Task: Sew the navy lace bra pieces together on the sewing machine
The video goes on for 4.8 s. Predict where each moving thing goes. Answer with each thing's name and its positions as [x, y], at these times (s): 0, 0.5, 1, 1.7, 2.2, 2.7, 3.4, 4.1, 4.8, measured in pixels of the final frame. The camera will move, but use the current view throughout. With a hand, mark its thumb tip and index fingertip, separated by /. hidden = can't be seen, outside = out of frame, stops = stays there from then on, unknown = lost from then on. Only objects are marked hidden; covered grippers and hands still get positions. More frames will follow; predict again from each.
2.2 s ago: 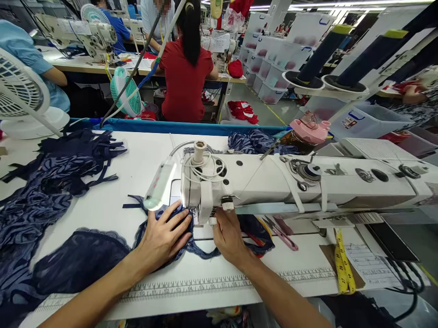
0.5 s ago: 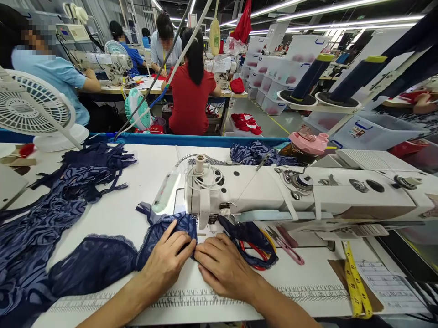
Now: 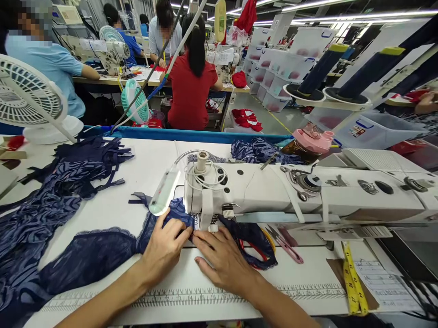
navy lace bra: [168, 217] [170, 215] [173, 209] [175, 211] [177, 211] [178, 208] [177, 211] [176, 212] [176, 217]
left hand: [179, 230]/[193, 227] [184, 229]/[194, 226] [179, 228]/[192, 226] [180, 228]/[193, 225] [177, 228]/[188, 228] [178, 230]/[190, 228] [181, 233]/[193, 229] [184, 234]/[196, 229] [172, 233]/[182, 232]
right hand: [198, 256]/[192, 239] [202, 251]/[194, 239] [201, 258]/[196, 236] [198, 254]/[191, 236] [200, 255]/[193, 238] [198, 253]/[196, 235] [197, 260]/[192, 246] [199, 257]/[194, 248] outside/[197, 293]

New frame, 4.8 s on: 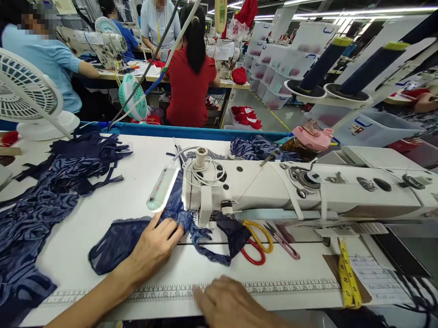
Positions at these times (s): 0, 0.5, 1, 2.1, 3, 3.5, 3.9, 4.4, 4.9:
navy lace bra: [174, 214] [173, 212] [176, 205] [164, 214] [173, 207] [150, 215] [151, 216] [145, 217] [145, 216]
left hand: [171, 230]/[181, 229] [168, 227]/[181, 225] [176, 225]/[191, 224] unknown
right hand: [187, 327]/[195, 290] [203, 321]/[186, 319] [208, 260]/[189, 244] [198, 245]/[191, 231] [192, 259]/[186, 237] [192, 263]/[188, 235] [191, 270]/[188, 240] [195, 265]/[190, 243] [192, 255]/[189, 234]

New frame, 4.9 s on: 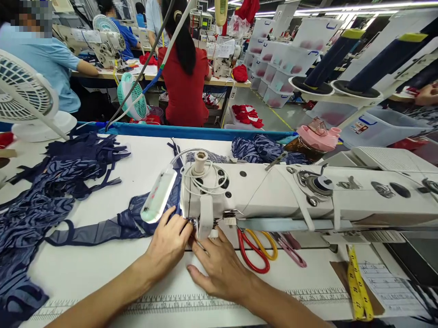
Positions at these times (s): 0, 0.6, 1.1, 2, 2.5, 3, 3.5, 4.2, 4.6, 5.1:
navy lace bra: [142, 221] [141, 220] [139, 215] [139, 215] [137, 217] [137, 216] [139, 211] [138, 210] [138, 207] [138, 206]
right hand: [191, 264]/[188, 240] [196, 254]/[191, 237] [195, 250]/[192, 231] [202, 225]/[200, 230] [200, 227]/[200, 231] [207, 228]/[204, 234] [194, 240]/[191, 228] [198, 239]/[191, 229] [200, 236]/[194, 232] [206, 231]/[196, 230]

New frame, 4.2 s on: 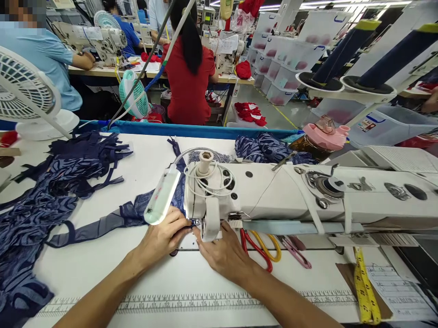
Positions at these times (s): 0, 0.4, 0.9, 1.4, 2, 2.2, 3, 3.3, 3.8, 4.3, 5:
navy lace bra: [140, 210] [140, 207] [141, 206] [142, 205] [148, 206] [147, 206] [147, 208] [144, 206] [143, 203] [144, 213] [145, 230]
left hand: [186, 225]/[191, 227] [185, 222]/[192, 225] [187, 219]/[188, 226] [187, 219]/[187, 225] [187, 218]/[189, 222] [188, 218]/[190, 220] [180, 224]/[190, 228] [175, 227]/[190, 229] [180, 220]/[190, 224] unknown
right hand: [201, 239]/[194, 228] [203, 236]/[197, 231] [209, 231]/[199, 229] [205, 234]/[193, 225] [206, 233]/[195, 225] [207, 232]/[196, 224] [208, 229]/[194, 221] [210, 231]/[196, 223] [214, 235]/[210, 243] [220, 225]/[210, 219] [208, 237]/[199, 235]

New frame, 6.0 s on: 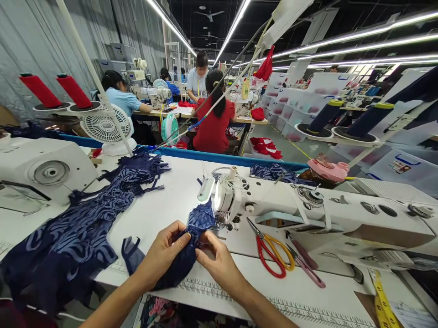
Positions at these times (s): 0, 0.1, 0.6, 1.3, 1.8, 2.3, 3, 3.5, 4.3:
navy lace bra: [190, 241] [183, 244] [187, 241] [193, 242] [193, 241] [196, 242] [198, 247] [197, 246] [200, 241]
left hand: [189, 231]/[186, 238] [187, 233]/[182, 238] [176, 237]/[172, 236] [180, 258]/[181, 258] [189, 249]/[189, 249] [184, 248]/[190, 246] [187, 246]/[190, 250] [189, 247]/[193, 243] [191, 243]/[194, 246]
right hand: [195, 249]/[194, 246] [190, 249]/[191, 243] [199, 237]/[191, 232] [200, 245]/[200, 251] [203, 247]/[202, 251] [205, 251]/[204, 256] [201, 248]/[195, 250] [203, 252]/[195, 253] [203, 258]/[205, 252]

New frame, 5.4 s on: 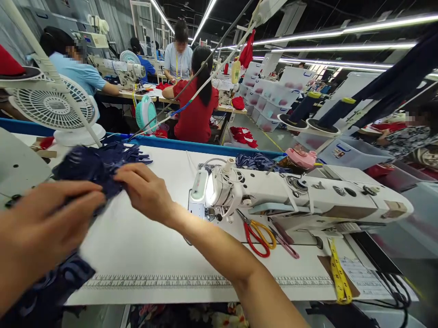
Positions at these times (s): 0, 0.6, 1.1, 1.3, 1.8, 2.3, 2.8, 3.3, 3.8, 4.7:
navy lace bra: [92, 173] [157, 215] [169, 209] [170, 204] [171, 207] stops
left hand: [106, 210]/[115, 204] [186, 241]/[186, 247] [199, 223]/[204, 227] [202, 219]/[203, 225] [194, 223]/[206, 223] stops
right hand: [137, 180]/[123, 180] [198, 227]/[187, 227] [232, 230]/[216, 226] [232, 231]/[219, 230] [226, 227]/[220, 231] [221, 226]/[208, 219] [217, 225]/[209, 219] [214, 220]/[210, 223] [212, 221]/[209, 222] [214, 221]/[211, 225]

